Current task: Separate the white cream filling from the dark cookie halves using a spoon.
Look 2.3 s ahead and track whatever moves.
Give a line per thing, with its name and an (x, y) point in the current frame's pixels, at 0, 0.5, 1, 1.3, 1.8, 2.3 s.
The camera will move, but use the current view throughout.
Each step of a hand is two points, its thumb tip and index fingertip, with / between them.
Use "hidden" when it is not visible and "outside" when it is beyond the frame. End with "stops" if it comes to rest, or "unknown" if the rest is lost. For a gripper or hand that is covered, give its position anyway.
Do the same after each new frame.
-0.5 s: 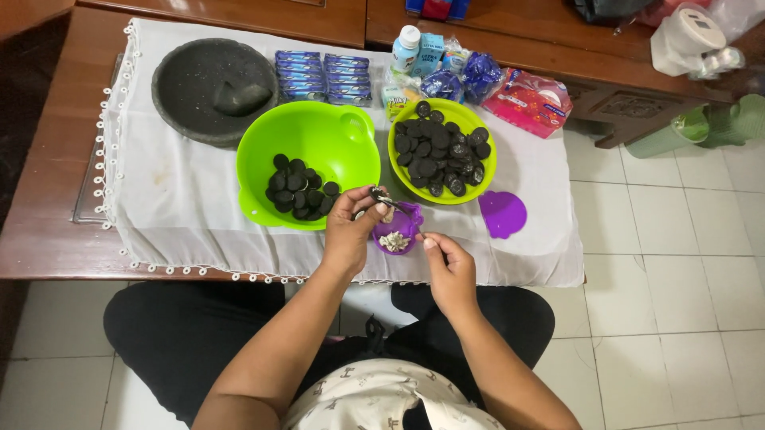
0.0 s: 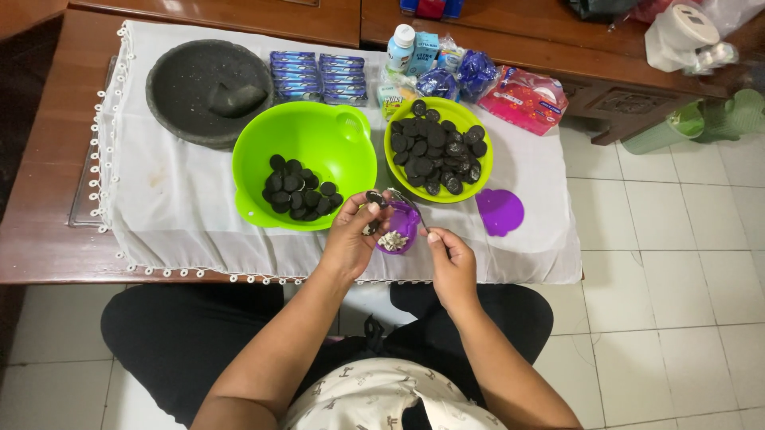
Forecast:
dark cookie half: (375, 198) (379, 199) (389, 207) (395, 206) (397, 208) (415, 221)
dark cookie half: (371, 227) (373, 233) hidden hidden hidden (387, 247)
left hand: (378, 205)/(375, 194) (373, 205)/(384, 198) (393, 219)/(386, 202) (397, 217)/(391, 199) (402, 217)/(396, 202) (411, 224)/(415, 222)
right hand: (433, 235)/(424, 227) (436, 230)/(429, 222) (441, 239)/(434, 231) (435, 240)/(428, 231) (435, 245)/(425, 236) (410, 235)/(417, 215)

